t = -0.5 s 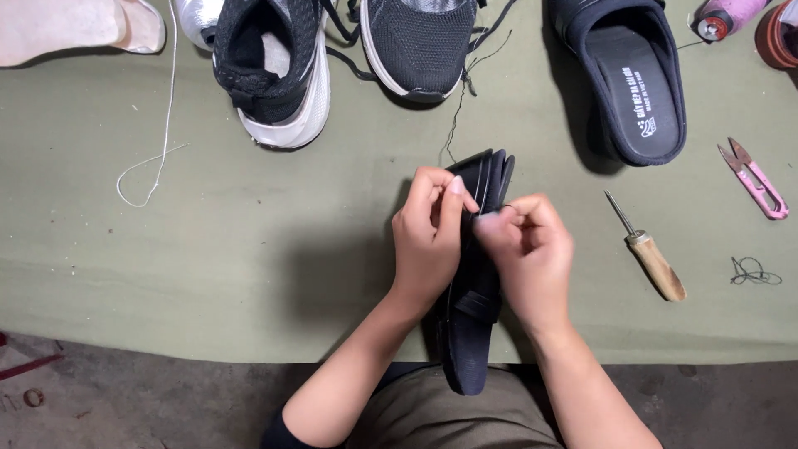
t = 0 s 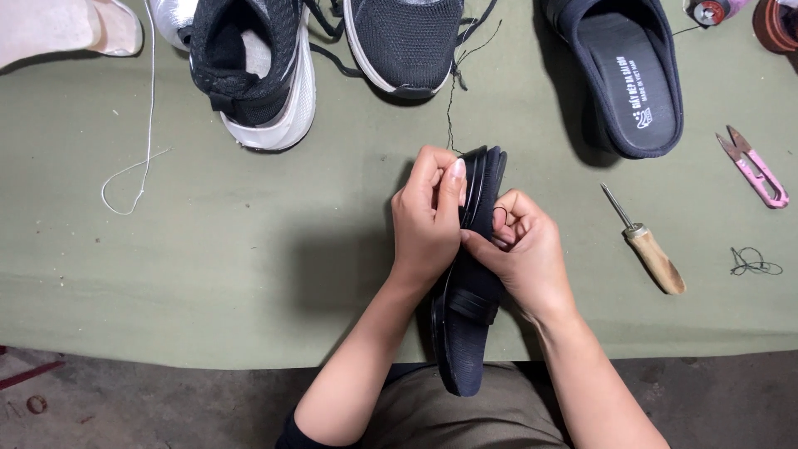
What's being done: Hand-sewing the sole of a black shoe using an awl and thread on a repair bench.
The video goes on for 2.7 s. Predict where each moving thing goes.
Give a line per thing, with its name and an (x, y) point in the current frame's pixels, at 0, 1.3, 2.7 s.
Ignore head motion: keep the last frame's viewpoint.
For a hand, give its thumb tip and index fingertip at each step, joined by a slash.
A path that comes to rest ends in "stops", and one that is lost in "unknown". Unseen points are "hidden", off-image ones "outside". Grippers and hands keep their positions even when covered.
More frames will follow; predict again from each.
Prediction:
black slip-on wedge shoe: (470, 272) (465, 268) (450, 256)
wooden-handled awl: (647, 249) (647, 249) (596, 284)
black sewing thread: (451, 135) (471, 124) (486, 155)
left hand: (450, 162)/(456, 188) (500, 74)/(497, 82) (488, 270)/(505, 218)
right hand: (460, 236)/(494, 229) (524, 209)/(531, 247) (580, 279)/(580, 266)

